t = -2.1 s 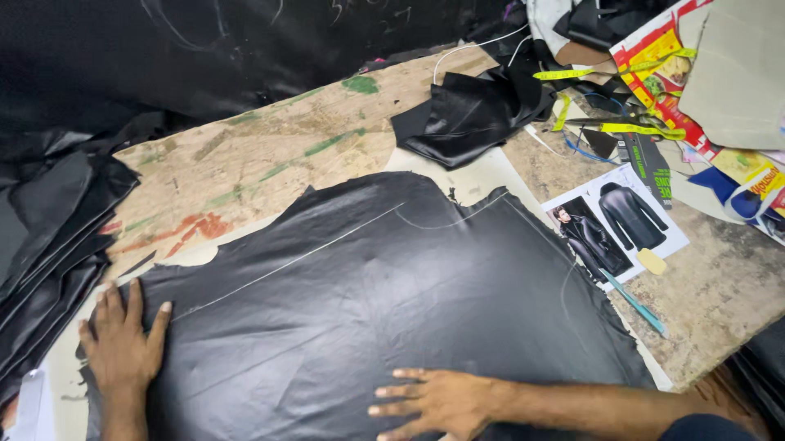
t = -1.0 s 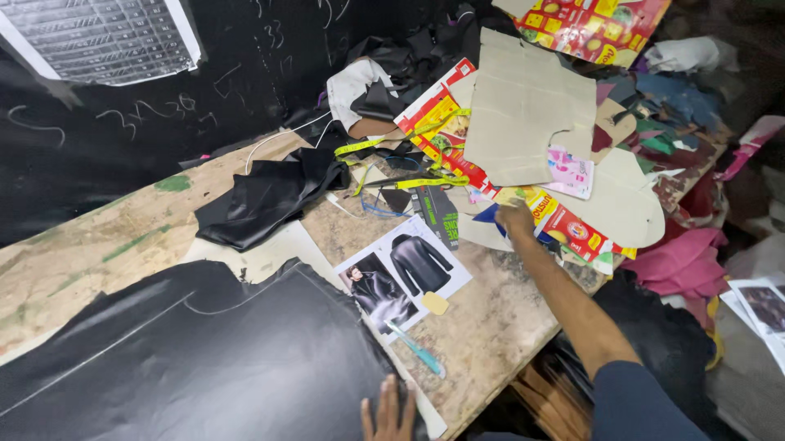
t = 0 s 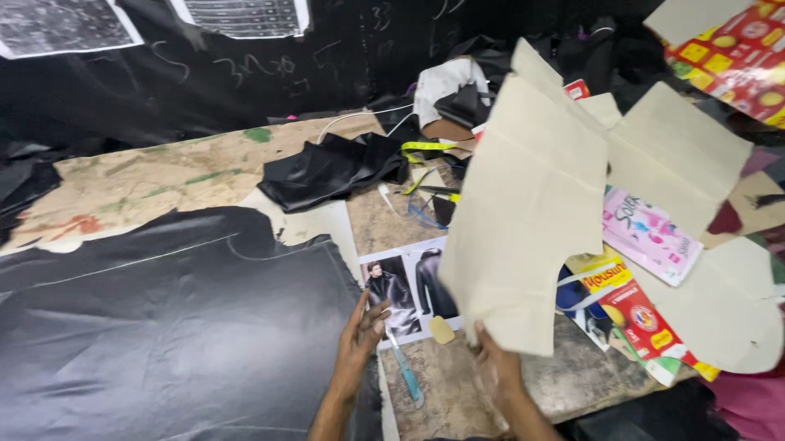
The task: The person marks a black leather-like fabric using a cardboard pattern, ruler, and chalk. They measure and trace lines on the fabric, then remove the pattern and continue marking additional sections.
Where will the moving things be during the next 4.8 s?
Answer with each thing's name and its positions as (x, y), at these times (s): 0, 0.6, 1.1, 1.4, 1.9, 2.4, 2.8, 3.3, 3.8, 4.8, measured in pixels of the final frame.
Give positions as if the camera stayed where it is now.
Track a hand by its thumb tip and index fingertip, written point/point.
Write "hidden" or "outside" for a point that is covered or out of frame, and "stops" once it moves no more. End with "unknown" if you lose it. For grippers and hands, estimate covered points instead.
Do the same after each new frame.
beige cardboard jacket pattern: (530, 202) (125, 388) (112, 415) (89, 421) (101, 404) (120, 384) stops
yellow tailor's chalk: (442, 330) (432, 342) (424, 337) (307, 368) (311, 361) (319, 371) (322, 373) (296, 341) (275, 316) (440, 356)
left hand: (381, 325)/(368, 294) (164, 426)/(141, 436) outside (276, 427)/(267, 392) (273, 416)/(275, 380) (281, 405)/(284, 376) (284, 402)/(288, 375) (286, 400)/(289, 375) (286, 403)/(289, 375) (278, 397)/(283, 374)
right hand: (479, 326)/(483, 325) (428, 358)/(431, 330) (415, 351)/(421, 338) (293, 382)/(294, 360) (290, 370)/(285, 347) (298, 372)/(292, 345) (294, 364)/(289, 338) (269, 335)/(266, 311) (247, 311)/(246, 293) (390, 362)/(399, 342)

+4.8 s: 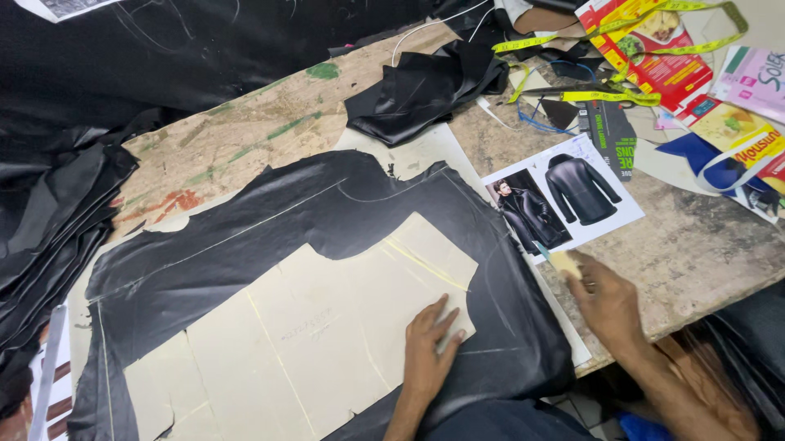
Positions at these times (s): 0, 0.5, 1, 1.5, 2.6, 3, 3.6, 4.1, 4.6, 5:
beige cardboard jacket pattern: (307, 343) (307, 343) (307, 343) (291, 356) (307, 301) (310, 287) (301, 292) (310, 294) (314, 287) (318, 296)
yellow tailor's chalk: (564, 265) (628, 279) (624, 290) stops
left hand: (460, 332)/(455, 309) (389, 354)/(388, 337) (358, 368)/(350, 352) outside (173, 400)/(157, 396) (182, 394)/(165, 389) (174, 395)/(166, 390) (182, 393)/(171, 390) (177, 390)/(163, 387) (175, 410)/(162, 407)
right hand: (565, 282)/(570, 261) (638, 294)/(653, 275) (476, 329)/(488, 277) (468, 281)/(463, 256) (483, 264)/(483, 242) (482, 247)/(483, 224) (469, 254)/(469, 226) (474, 255)/(473, 227) (483, 255)/(481, 228) (479, 248)/(478, 228)

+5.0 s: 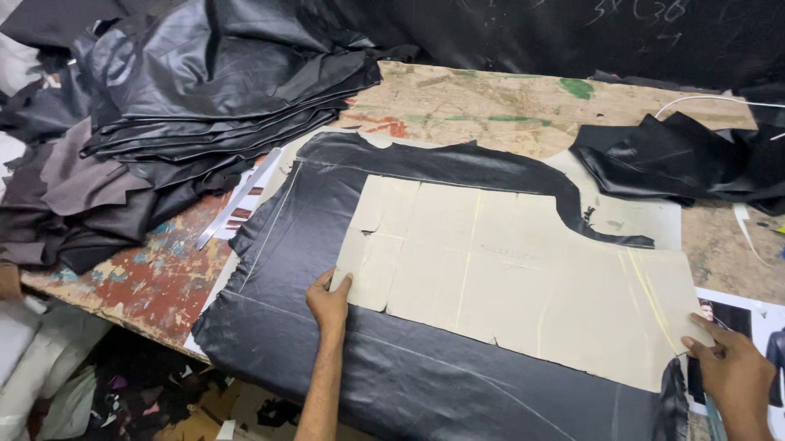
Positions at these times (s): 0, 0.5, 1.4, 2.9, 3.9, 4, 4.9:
yellow tailor's chalk: outside outside outside outside outside outside (634, 303)
left hand: (349, 275)/(340, 267) (354, 272)/(344, 264) (354, 271)/(361, 253) (379, 282)/(352, 272) (402, 259)/(382, 244) (470, 263)/(460, 239) (589, 247)/(569, 195)
right hand: (685, 341)/(697, 322) (692, 347)/(706, 323) (683, 336)/(692, 319) (700, 343)/(709, 319) (777, 399)/outside outside (671, 297)/(676, 283)

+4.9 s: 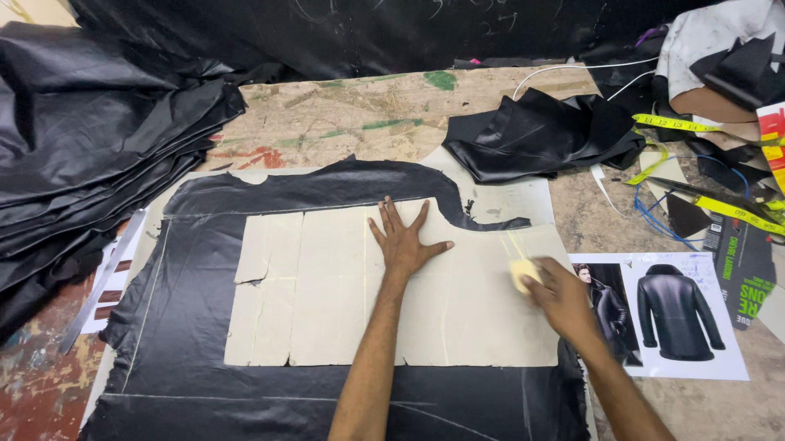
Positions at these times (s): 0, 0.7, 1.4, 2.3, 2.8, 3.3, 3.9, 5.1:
yellow tailor's chalk: (524, 274) (441, 211) hidden (537, 262) (450, 229) (530, 233) (571, 292) (530, 334)
left hand: (454, 249)/(426, 202) (450, 250)/(429, 204) (451, 249)/(427, 207) (245, 355)/(223, 344) (288, 339)/(247, 343) (282, 339)/(239, 343) (253, 351)/(224, 349) (252, 354)/(223, 352)
right hand: (525, 281)/(530, 265) (441, 217)/(436, 197) (571, 225)/(541, 203) (545, 265)/(543, 250) (462, 238)/(448, 221) (555, 243)/(535, 221) (567, 293)/(572, 280) (535, 342)/(534, 325)

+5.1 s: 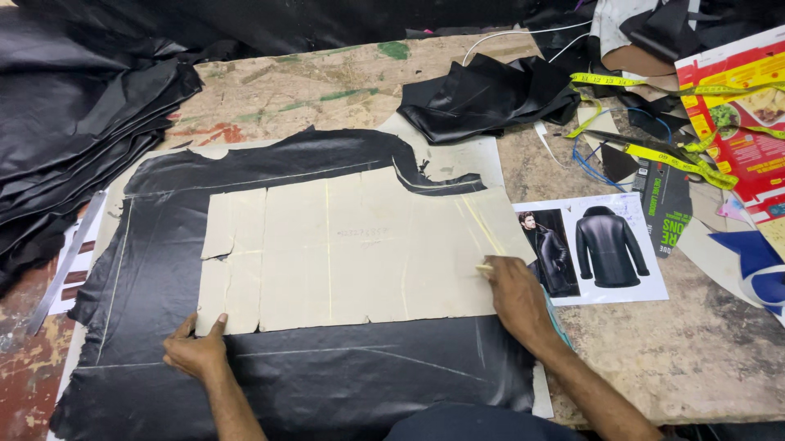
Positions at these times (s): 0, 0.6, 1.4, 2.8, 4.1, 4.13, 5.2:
yellow tailor's chalk: (486, 267) (489, 270) (485, 269) (529, 289) (534, 357) (534, 359) (512, 301)
left hand: (227, 318)/(197, 318) (229, 321)/(197, 320) (226, 320)/(194, 318) (490, 288)/(514, 266) (496, 284)/(519, 266) (496, 284)/(519, 266) (499, 344)/(504, 272)
right hand: (492, 277)/(490, 263) (486, 270)/(488, 254) (484, 270)/(487, 261) (533, 284)/(541, 275) (528, 358)/(530, 341) (530, 361)/(532, 344) (506, 308)/(513, 285)

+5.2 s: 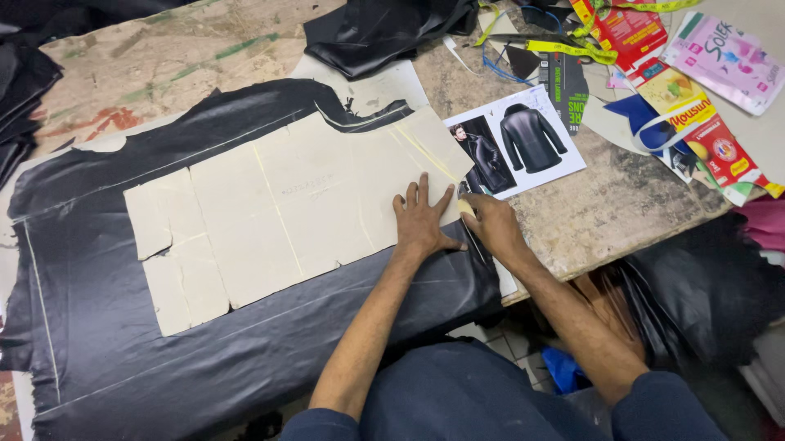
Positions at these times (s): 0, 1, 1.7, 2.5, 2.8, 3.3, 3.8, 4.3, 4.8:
yellow tailor's chalk: (466, 208) (382, 290) (349, 287) (394, 269) (389, 270) (359, 280) (432, 275) (461, 274) (352, 277)
left hand: (463, 251)/(451, 187) (332, 246)/(341, 234) (332, 250)/(341, 238) (328, 255)/(340, 241) (329, 254)/(341, 241) (331, 252)/(343, 239) (331, 252)/(345, 239) (331, 252)/(345, 240) (326, 254)/(339, 240)
right hand: (462, 216)/(464, 194) (394, 290)/(385, 283) (365, 283)/(352, 281) (417, 268)/(398, 262) (407, 271)/(395, 264) (378, 284)/(366, 276) (453, 282)/(441, 271) (482, 277)/(472, 271) (372, 279)/(357, 272)

